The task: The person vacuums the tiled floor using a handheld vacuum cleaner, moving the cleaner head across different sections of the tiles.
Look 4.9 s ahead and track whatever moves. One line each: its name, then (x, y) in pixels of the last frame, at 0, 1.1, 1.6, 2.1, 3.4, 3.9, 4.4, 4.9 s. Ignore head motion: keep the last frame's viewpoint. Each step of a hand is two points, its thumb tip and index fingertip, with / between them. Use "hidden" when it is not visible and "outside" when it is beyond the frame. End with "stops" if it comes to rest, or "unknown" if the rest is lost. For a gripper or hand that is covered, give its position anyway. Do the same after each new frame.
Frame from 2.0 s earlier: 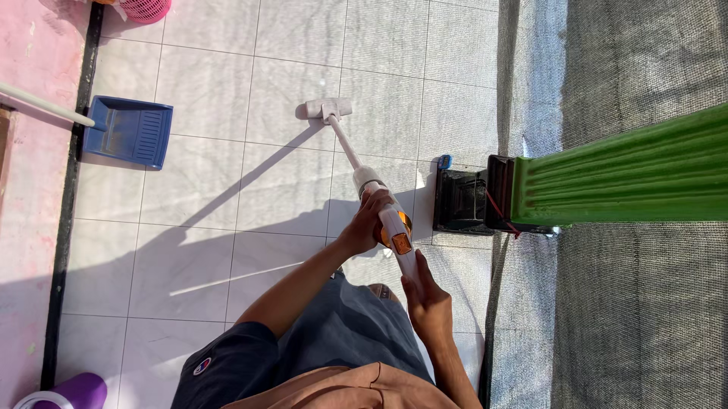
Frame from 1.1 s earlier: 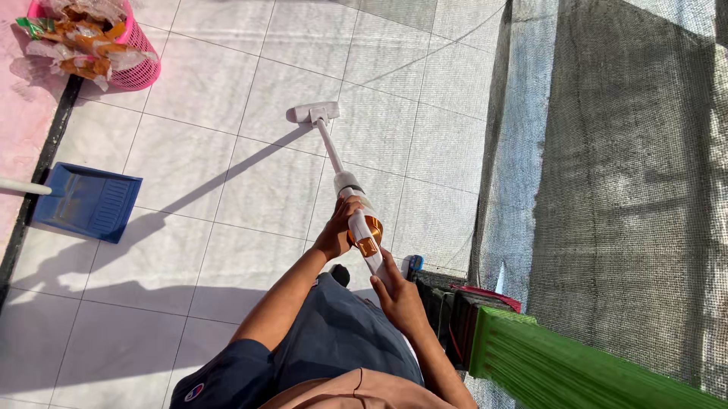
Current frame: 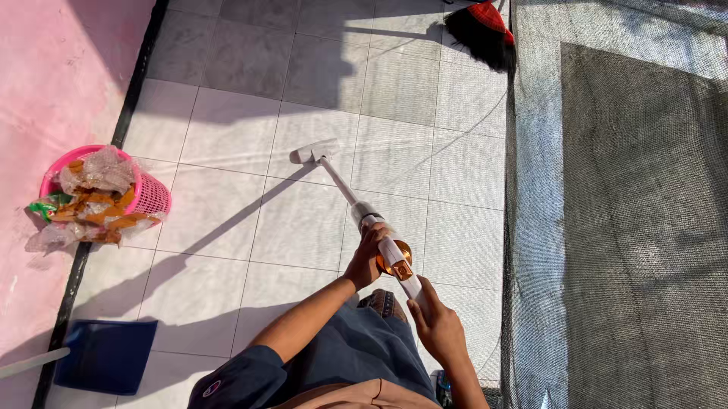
white and orange stick vacuum cleaner: (366, 216) (413, 77) (384, 8) outside outside outside outside outside
left hand: (390, 258)/(390, 230) (426, 128)/(428, 97) (393, 58)/(394, 34) (390, 18)/outside outside outside outside outside
right hand: (408, 301)/(420, 274) (449, 138)/(456, 114) (406, 57)/(414, 40) (406, 3)/outside outside outside outside outside

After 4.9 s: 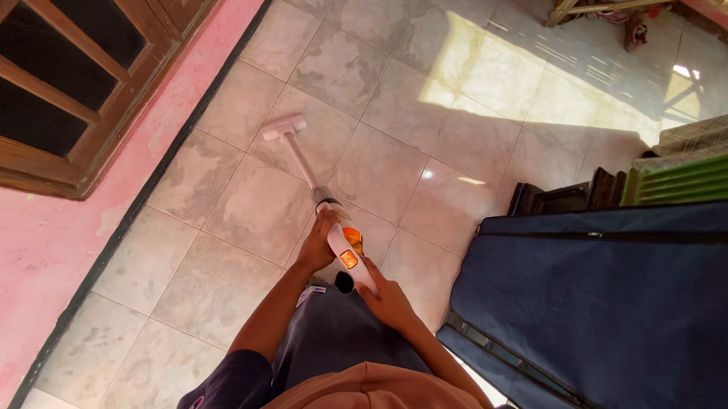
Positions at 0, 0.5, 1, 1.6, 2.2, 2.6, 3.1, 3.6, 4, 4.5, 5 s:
white and orange stick vacuum cleaner: (325, 199) (309, 132) (301, 75) (302, 25) (259, 103) (251, 189) (226, 287) (177, 353) (131, 395) outside outside
left hand: (340, 247)/(338, 220) (328, 184)/(325, 157) (329, 140)/(320, 93) (352, 63)/(325, 27) (311, 95)/(271, 94) (292, 158)/(259, 180) (273, 235)/(241, 275) (225, 279)/(194, 327) (175, 314)/(140, 360) (139, 344)/(128, 398) outside
right hand: (357, 284)/(364, 254) (346, 205)/(351, 183) (349, 128)/(352, 109) (395, 4)/(379, 0) (328, 12)/(303, 27) (301, 93)/(276, 112) (282, 207)/(259, 216) (228, 267)/(207, 279) (162, 300)/(146, 313) (133, 314)/(109, 347) (143, 407)/outside

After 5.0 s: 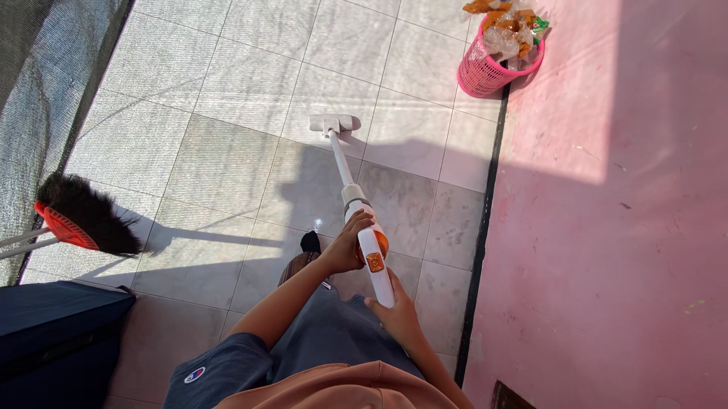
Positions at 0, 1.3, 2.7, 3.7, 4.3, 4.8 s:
white and orange stick vacuum cleaner: (355, 201) (357, 23) outside outside outside outside
left hand: (369, 259)/(372, 223) (369, 88)/(367, 44) outside outside outside outside
right hand: (368, 302)/(387, 268) (361, 84)/(377, 61) outside outside outside outside

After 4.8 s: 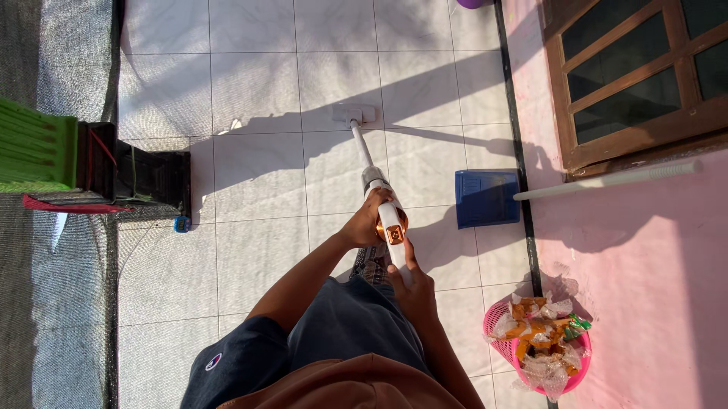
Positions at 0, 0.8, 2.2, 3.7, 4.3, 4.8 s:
white and orange stick vacuum cleaner: (375, 182) (396, 78) outside outside outside outside
left hand: (391, 241)/(394, 196) (410, 143)/(402, 96) outside outside outside outside
right hand: (391, 266)/(406, 240) (416, 150)/(428, 121) outside outside outside outside

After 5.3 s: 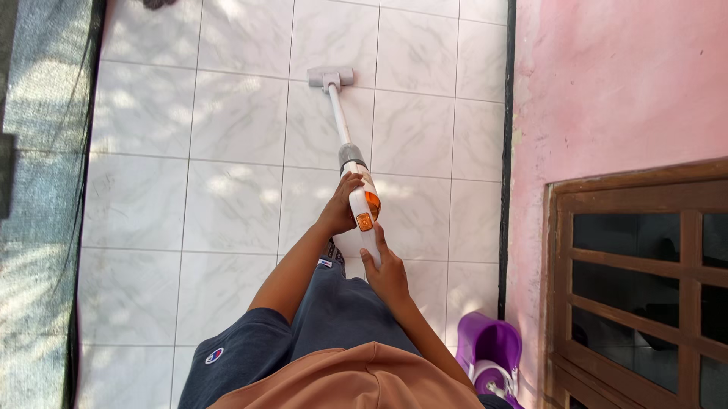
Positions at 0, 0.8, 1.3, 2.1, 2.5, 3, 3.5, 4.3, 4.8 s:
white and orange stick vacuum cleaner: (351, 160) (358, 10) outside outside outside outside outside outside outside
left hand: (364, 218)/(362, 182) (375, 80)/(368, 38) (383, 23)/outside outside outside outside outside outside outside
right hand: (363, 252)/(379, 221) (376, 84)/(390, 56) (384, 27)/outside outside outside outside outside outside outside

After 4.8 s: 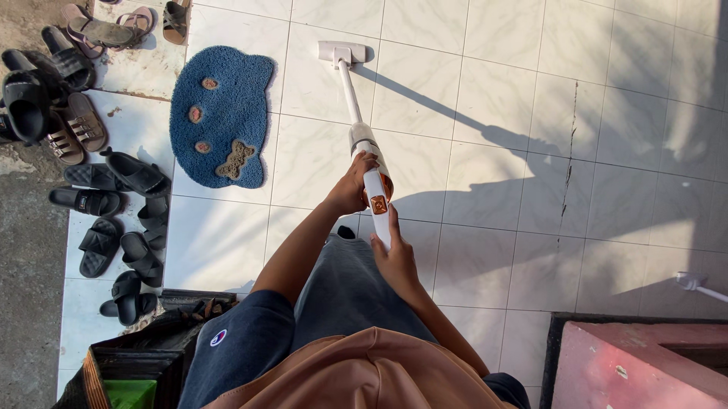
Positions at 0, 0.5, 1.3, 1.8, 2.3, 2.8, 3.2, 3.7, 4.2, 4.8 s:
white and orange stick vacuum cleaner: (363, 141) (349, 28) outside outside outside outside outside outside outside outside
left hand: (377, 199)/(378, 164) (353, 100)/(361, 57) outside outside outside outside outside outside outside outside
right hand: (373, 236)/(394, 204) (339, 113)/(367, 81) outside outside outside outside outside outside outside outside

